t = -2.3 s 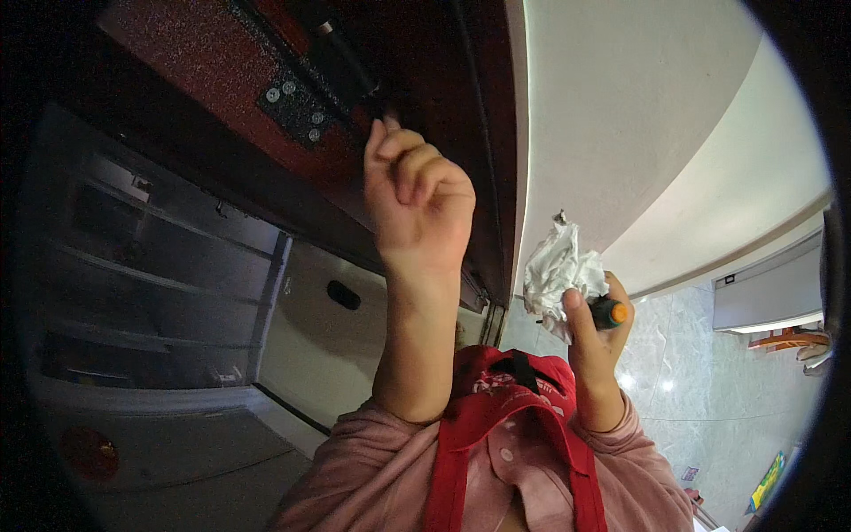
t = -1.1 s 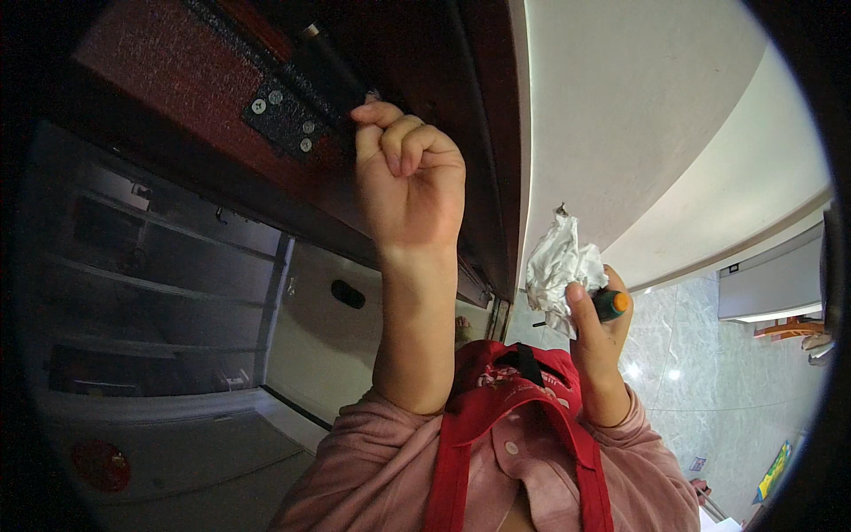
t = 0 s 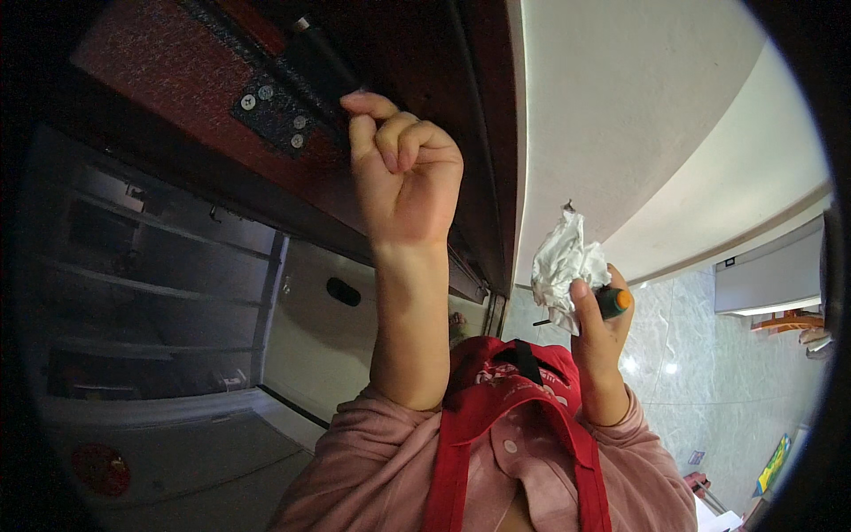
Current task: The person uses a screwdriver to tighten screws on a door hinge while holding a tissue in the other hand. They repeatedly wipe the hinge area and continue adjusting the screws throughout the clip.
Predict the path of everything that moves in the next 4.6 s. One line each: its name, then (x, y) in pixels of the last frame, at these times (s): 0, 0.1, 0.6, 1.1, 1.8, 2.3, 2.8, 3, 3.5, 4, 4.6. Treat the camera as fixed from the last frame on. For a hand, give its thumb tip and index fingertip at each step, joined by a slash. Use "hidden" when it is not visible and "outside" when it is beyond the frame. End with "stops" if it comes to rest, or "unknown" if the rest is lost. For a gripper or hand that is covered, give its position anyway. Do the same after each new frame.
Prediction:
green and orange screwdriver: (605, 303) (605, 302) (606, 300) (602, 302) (610, 310) (610, 313) (611, 313) (612, 314) (552, 310) (544, 256) (452, 200)
crumpled white tissue: (566, 267) (566, 266) (567, 264) (564, 265) (569, 275) (572, 278) (571, 279) (574, 278) (448, 301) (372, 358) (358, 348)
small metal hinge cap: (360, 92) (360, 90) (362, 92) (361, 95) (367, 92) (370, 92) (373, 93) (390, 133) hidden hidden hidden
left hand: (354, 99)/(343, 110) (356, 96)/(342, 107) (355, 97)/(343, 116) (358, 101)/(343, 119) (358, 103)/(345, 106) (353, 104)/(355, 91) (367, 106)/(361, 115) (382, 169)/(394, 152) (429, 292)/(439, 278) (349, 337)/(360, 326) (350, 315)/(358, 331)
right hand: (574, 281)/(575, 277) (575, 280)/(575, 276) (577, 278)/(576, 273) (574, 279)/(572, 274) (580, 291)/(580, 285) (581, 293)/(580, 285) (581, 293)/(581, 289) (581, 294)/(583, 289) (508, 314)/(516, 281) (587, 283)/(575, 260) (506, 218)/(481, 208)

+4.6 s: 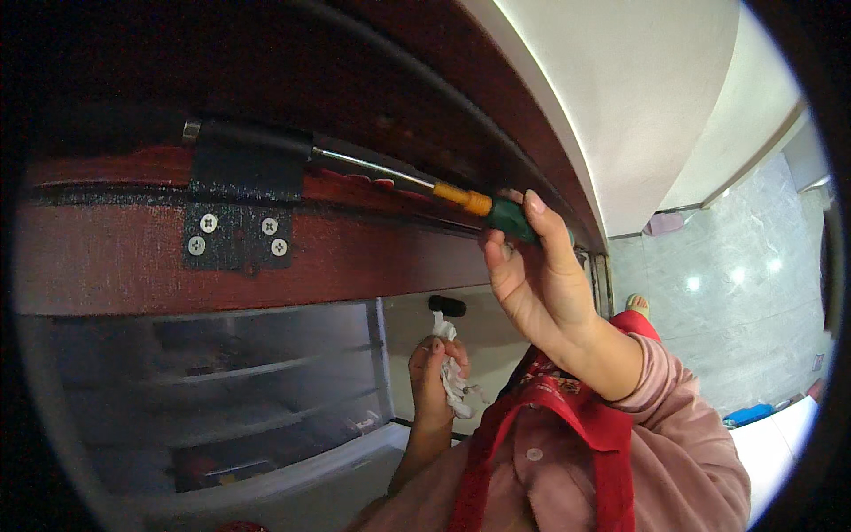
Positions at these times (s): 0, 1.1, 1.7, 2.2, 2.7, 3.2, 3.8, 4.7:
green and orange screwdriver: (476, 203) (423, 196) (421, 175) (449, 183) (455, 180) (445, 252) (493, 211) (640, 349)
crumpled white tissue: (452, 372) (449, 371) (452, 370) (453, 369) (465, 369) (471, 360) (469, 364) (544, 331)
left hand: (435, 343)/(448, 355) (433, 340)/(445, 349) (436, 337)/(447, 345) (439, 337)/(451, 343) (454, 332)/(469, 334) (463, 323)/(476, 319) (463, 323)/(471, 310) (427, 274)/(486, 251)
right hand: (540, 199)/(511, 197) (457, 225)/(443, 193) (474, 167)/(477, 213) (519, 180)/(474, 180) (520, 176)/(518, 223) (474, 316)/(490, 235) (535, 244)/(525, 194) (582, 363)/(584, 298)

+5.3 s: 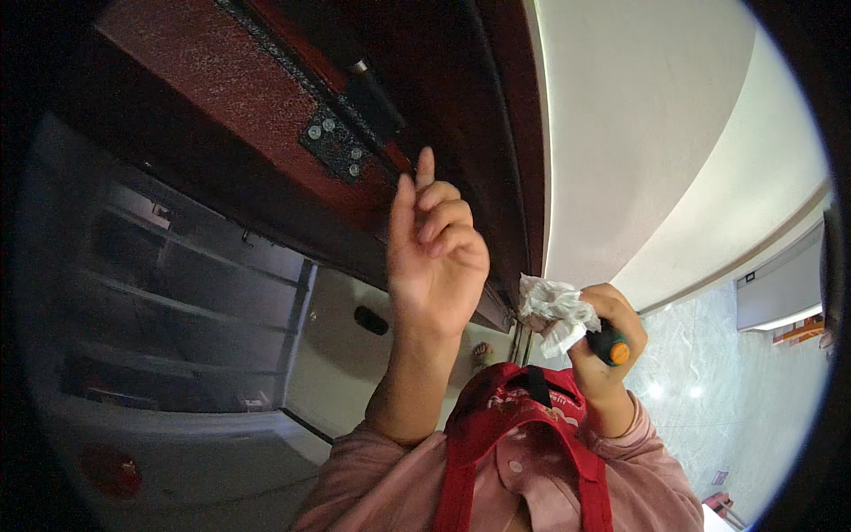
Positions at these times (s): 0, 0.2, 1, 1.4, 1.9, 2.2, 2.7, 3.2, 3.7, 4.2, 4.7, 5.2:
green and orange screwdriver: (605, 343) (606, 337) (618, 333) (619, 340) (600, 310) (599, 325) (629, 355) (631, 361) (634, 361) (638, 363) (642, 370) (644, 370)
crumpled white tissue: (556, 313) (556, 309) (570, 309) (577, 312) (564, 286) (562, 298) (590, 328) (594, 336) (596, 338) (599, 339) (603, 345) (606, 346)
small metal hinge cap: hidden hidden (395, 127) (403, 129) (406, 138) (408, 144) (411, 155) (406, 172) (405, 178) (403, 186) (405, 191) (411, 194)
left hand: (390, 187)/(419, 159) (390, 149)/(393, 130) (389, 131)/(384, 144) (399, 134)/(400, 177) (396, 155)/(393, 161) (400, 158)/(397, 184) (399, 161)/(392, 189) (395, 176)/(387, 195) (395, 180)/(383, 203) (393, 190)/(380, 208) (396, 192)/(384, 215) (402, 196)/(384, 244)
right hand: (559, 332)/(572, 304) (562, 326)/(572, 302) (575, 320)/(585, 302) (579, 325)/(592, 309) (572, 297)/(579, 287) (568, 312)/(578, 295) (598, 340)/(602, 331) (602, 346)/(607, 332) (601, 349)/(608, 331) (609, 347)/(615, 329) (610, 357)/(614, 340) (614, 356)/(619, 335)

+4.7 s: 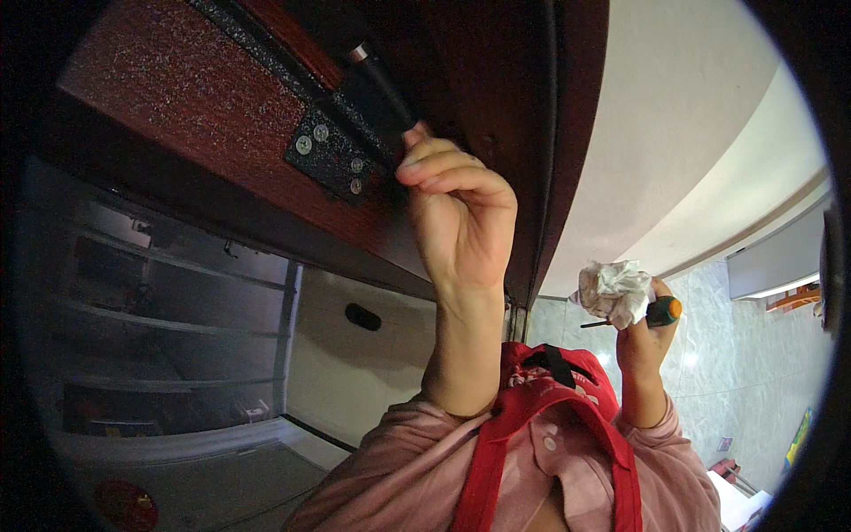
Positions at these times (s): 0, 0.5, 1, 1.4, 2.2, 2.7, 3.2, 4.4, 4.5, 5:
green and orange screwdriver: (656, 313) (657, 312) (654, 312) (656, 313) (651, 310) (631, 305) (591, 315) (338, 380) (322, 378) (267, 390)
crumpled white tissue: (614, 291) (616, 293) (614, 291) (613, 294) (612, 291) (588, 294) (551, 299) hidden hidden hidden
small metal hinge cap: (418, 129) (426, 130) (431, 129) (428, 118) (428, 111) (505, 290) hidden hidden hidden hidden
left hand: (407, 133)/(399, 151) (415, 134)/(400, 179) (424, 134)/(410, 166) (421, 122)/(412, 136) (420, 119)/(418, 111) (498, 294)/(504, 286) (529, 311)/(524, 287) (339, 387)/(331, 368) (329, 389)/(319, 371) (275, 393)/(280, 390)
right hand: (623, 302)/(623, 286) (626, 301)/(628, 281) (623, 303)/(624, 282) (621, 302)/(621, 288) (624, 298)/(627, 283) (598, 301)/(601, 281) (561, 313)/(566, 294) (335, 390)/(326, 374) (318, 391)/(311, 374) (257, 400)/(261, 392)

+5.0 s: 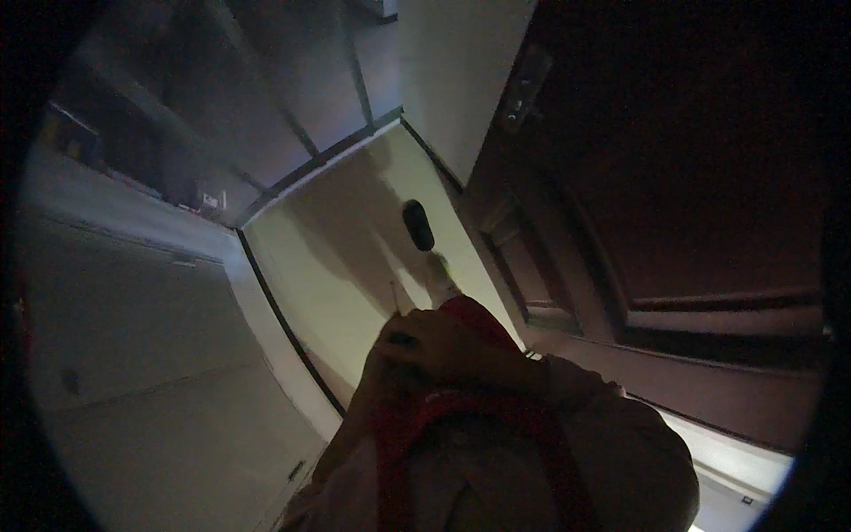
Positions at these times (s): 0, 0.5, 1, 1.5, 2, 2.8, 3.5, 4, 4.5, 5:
green and orange screwdriver: (400, 332) (279, 381) (382, 479) outside outside outside outside outside outside (248, 463)
dark red door: (638, 213) (671, 185) (651, 105) (555, 137) (515, 363) (499, 481) (480, 470) (525, 393) (523, 280) (628, 220)
left hand: (397, 337)/(403, 332) (268, 370)/(274, 370) (361, 472)/(363, 468) outside outside outside outside outside outside (241, 459)/(249, 466)
right hand: (400, 361)/(401, 341) (522, 105)/(530, 97) (516, 88)/(520, 83) (336, 249)/(336, 236) outside outside outside outside (291, 409)/(292, 399) (361, 185)/(371, 174)

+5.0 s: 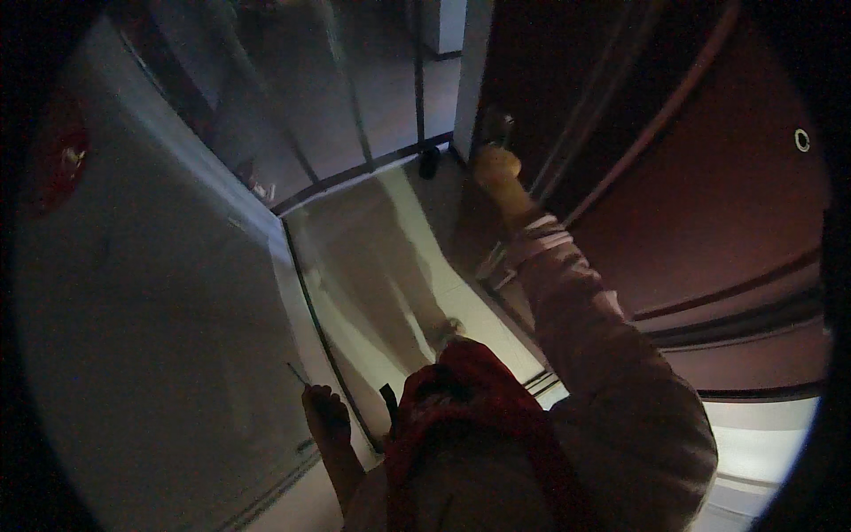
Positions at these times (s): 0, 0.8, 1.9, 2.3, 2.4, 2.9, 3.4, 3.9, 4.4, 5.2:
green and orange screwdriver: (316, 396) (322, 246) (597, 483) (659, 492) (674, 489) (713, 452) (714, 422) (729, 412) (724, 411) (714, 398)
crumpled white tissue: hidden hidden (594, 476) (659, 485) (676, 483) (719, 445) (711, 459) (719, 446) (720, 439) (768, 438)
dark red door: (645, 213) (636, 262) (710, 271) stops
left hand: (309, 391)/(318, 398) (323, 239)/(326, 249) (596, 492)/(596, 491) (658, 500)/(661, 499) (677, 497)/(678, 494) (727, 442)/(733, 419) (713, 453)/(730, 433) (726, 433)/(736, 429) (728, 426)/(738, 420) (778, 421)/(785, 428)
right hand: (478, 167)/(483, 163) (539, 167)/(545, 167) (579, 488)/(594, 484) (646, 496)/(658, 490) (659, 496)/(672, 491) (704, 465)/(713, 454) (706, 431)/(715, 422) (703, 416)/(719, 414) (702, 418)/(703, 414) (705, 412)/(701, 420)

